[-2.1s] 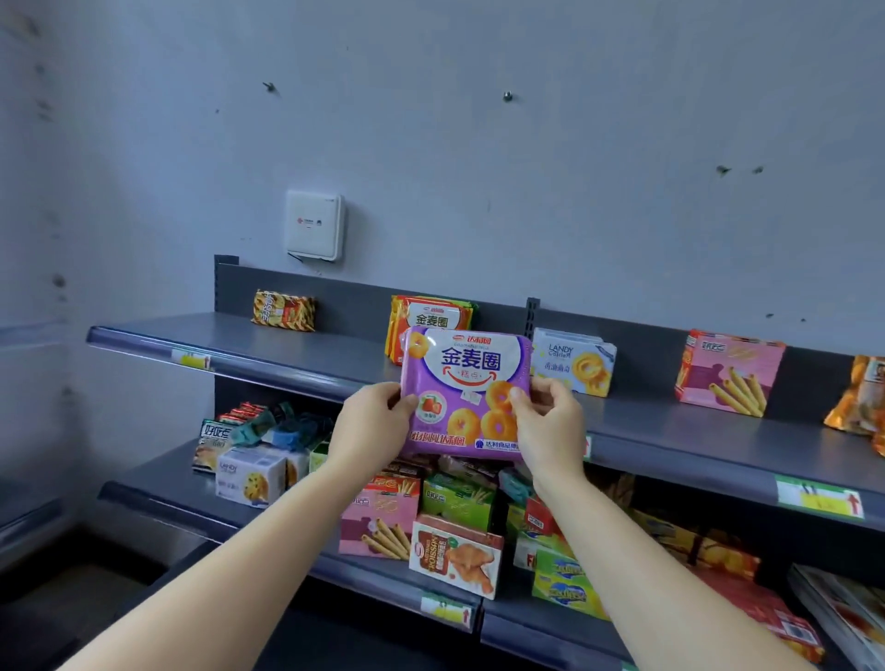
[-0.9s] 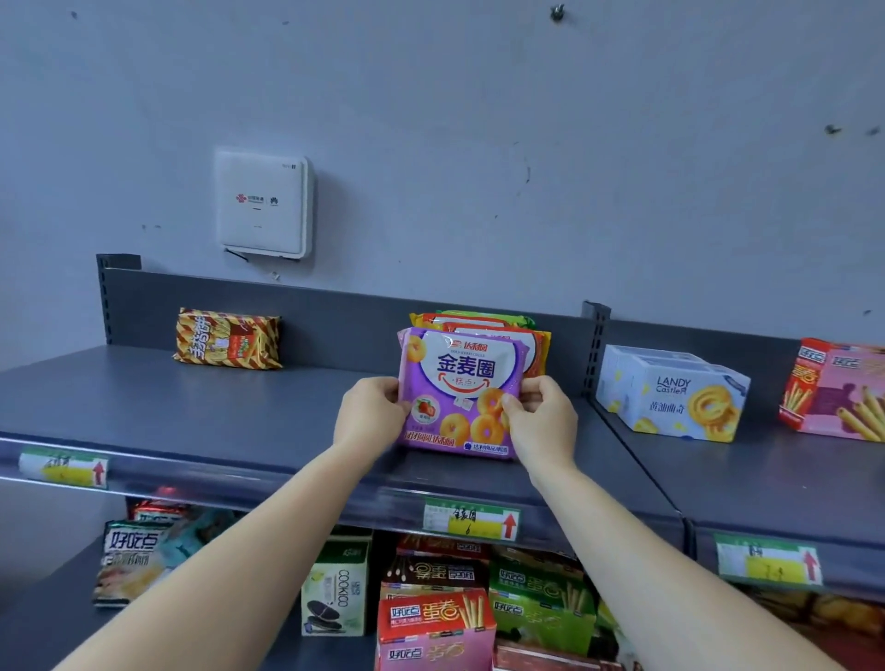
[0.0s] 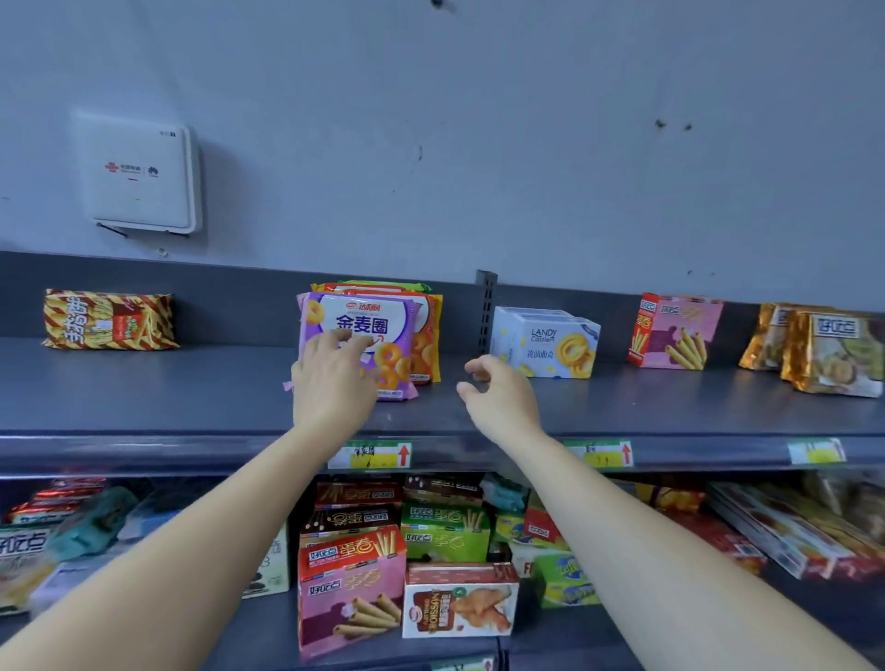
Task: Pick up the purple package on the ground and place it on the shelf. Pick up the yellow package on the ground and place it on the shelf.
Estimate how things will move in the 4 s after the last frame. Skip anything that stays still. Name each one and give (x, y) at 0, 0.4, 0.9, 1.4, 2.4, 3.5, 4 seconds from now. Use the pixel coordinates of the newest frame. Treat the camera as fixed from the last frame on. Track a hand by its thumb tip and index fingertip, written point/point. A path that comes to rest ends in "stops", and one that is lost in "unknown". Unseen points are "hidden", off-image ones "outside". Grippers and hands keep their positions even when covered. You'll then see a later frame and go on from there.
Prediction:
left hand: (373, 363)/(366, 333) (577, 473)/(569, 437) outside outside unknown
right hand: (463, 380)/(466, 363) (679, 494)/(675, 466) outside unknown

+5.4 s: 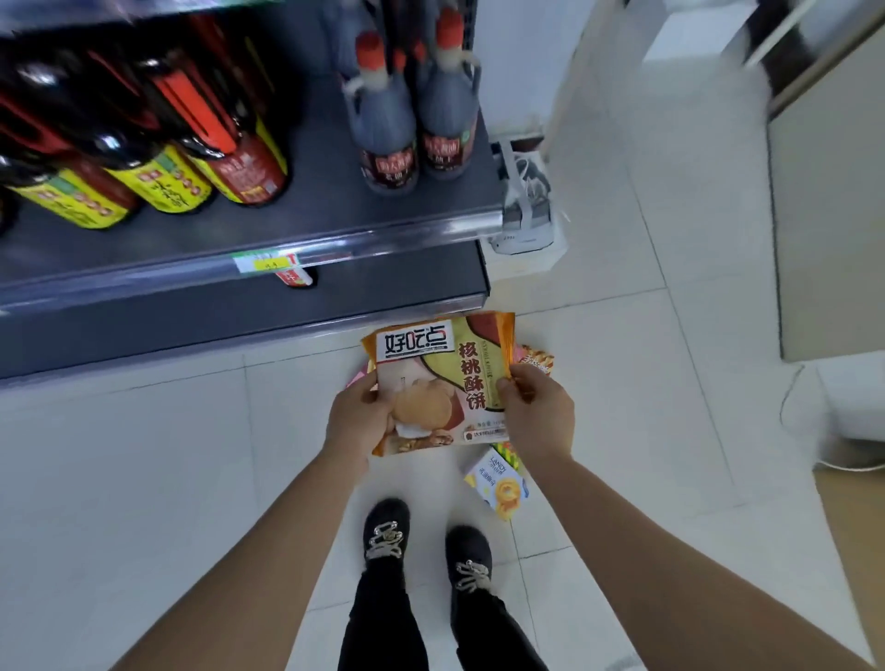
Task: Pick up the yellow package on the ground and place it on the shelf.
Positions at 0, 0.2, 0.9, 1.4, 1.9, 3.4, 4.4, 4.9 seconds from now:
yellow walnut cookie package: (440, 383) (406, 365) outside hidden hidden hidden hidden hidden
left hand: (392, 384)/(399, 373) (328, 385)/(335, 369) outside unknown
right hand: (505, 379)/(500, 369) (480, 358)/(469, 347) outside unknown

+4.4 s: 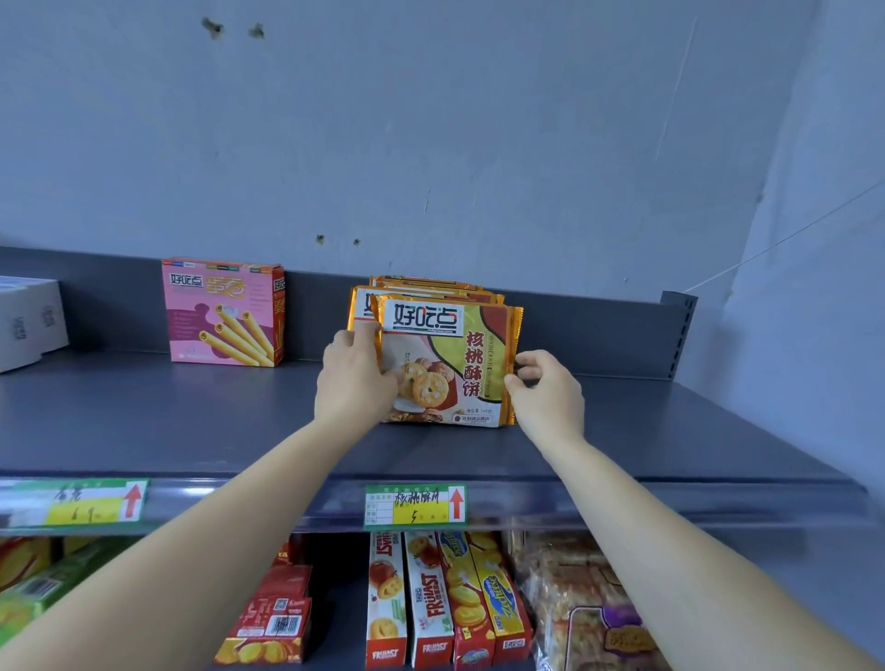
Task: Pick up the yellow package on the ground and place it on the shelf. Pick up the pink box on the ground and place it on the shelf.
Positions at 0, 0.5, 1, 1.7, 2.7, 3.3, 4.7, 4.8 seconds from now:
left hand: (396, 367)/(379, 329) (478, 446)/(482, 411) outside unknown
right hand: (513, 372)/(516, 356) (590, 478)/(590, 457) unknown

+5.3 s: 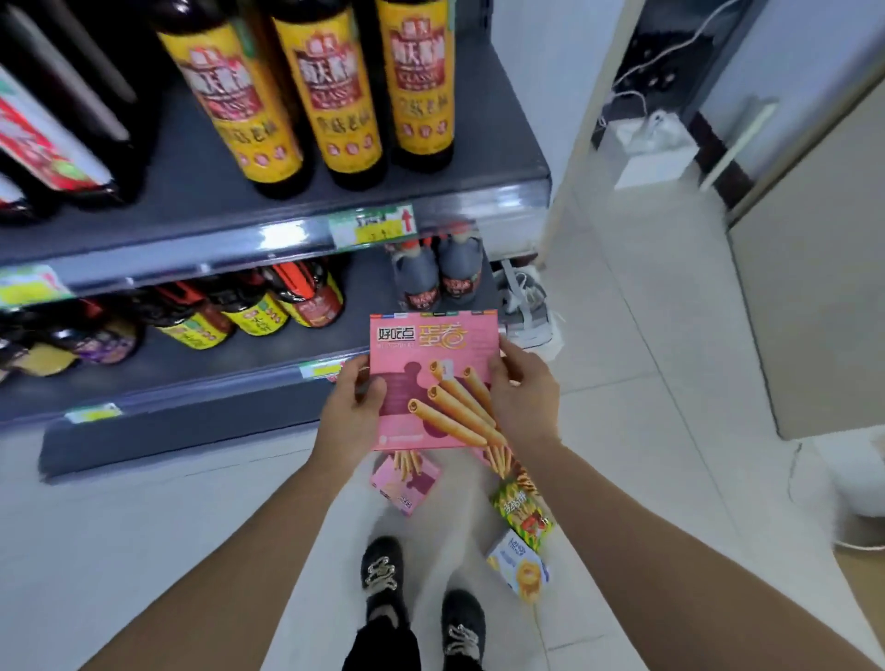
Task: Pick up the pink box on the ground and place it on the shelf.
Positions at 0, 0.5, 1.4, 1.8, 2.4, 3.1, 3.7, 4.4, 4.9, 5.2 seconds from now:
pink egg roll box: (434, 380) outside hidden hidden hidden hidden hidden hidden hidden hidden
left hand: (381, 378)/(381, 358) outside unknown
right hand: (494, 357)/(489, 337) (26, 361)/(13, 313) unknown

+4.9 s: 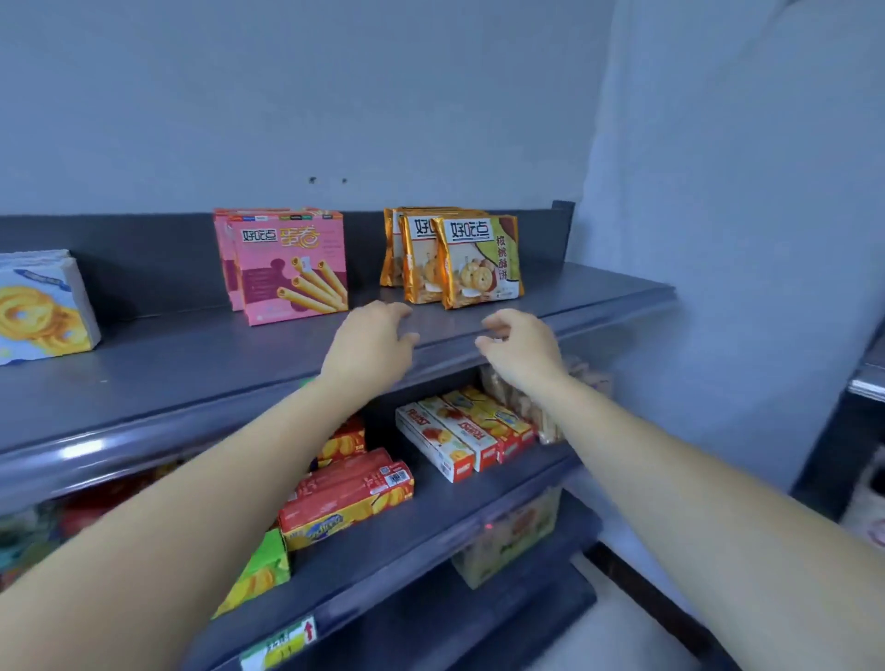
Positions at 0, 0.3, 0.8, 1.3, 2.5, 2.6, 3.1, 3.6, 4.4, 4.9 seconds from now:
left hand: (413, 331)/(403, 303) (561, 425)/(557, 396) outside unknown
right hand: (478, 335)/(482, 321) (687, 464)/(676, 434) unknown

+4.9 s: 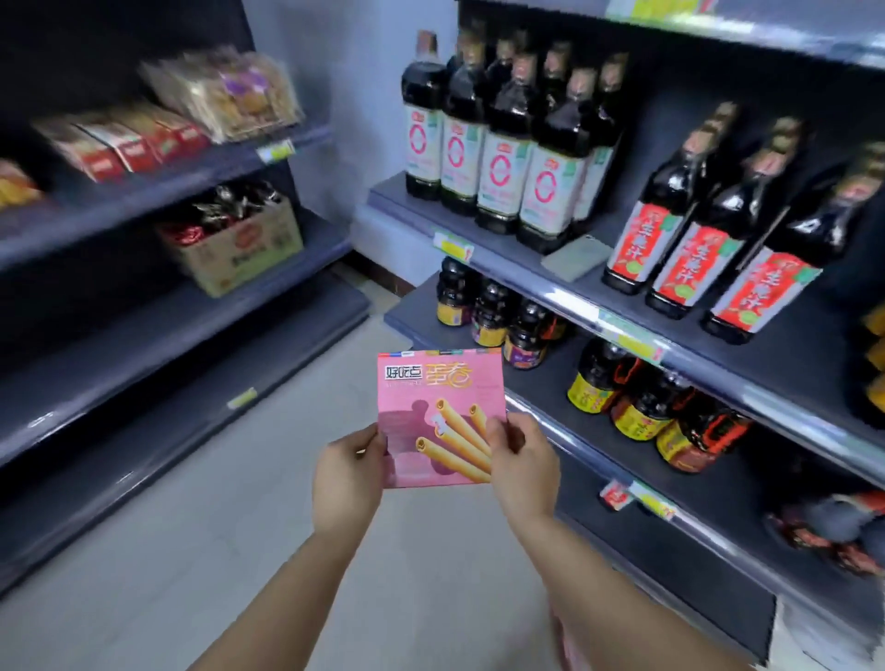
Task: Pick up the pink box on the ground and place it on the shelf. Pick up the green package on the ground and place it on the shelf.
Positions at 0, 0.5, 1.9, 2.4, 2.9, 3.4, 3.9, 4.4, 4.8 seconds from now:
pink egg roll box: (441, 418) (297, 262) outside outside outside outside outside outside outside
left hand: (378, 440)/(393, 461) (223, 293)/(248, 287) outside outside outside outside outside outside outside
right hand: (494, 419)/(494, 423) (362, 259)/(364, 262) outside outside outside outside outside outside outside

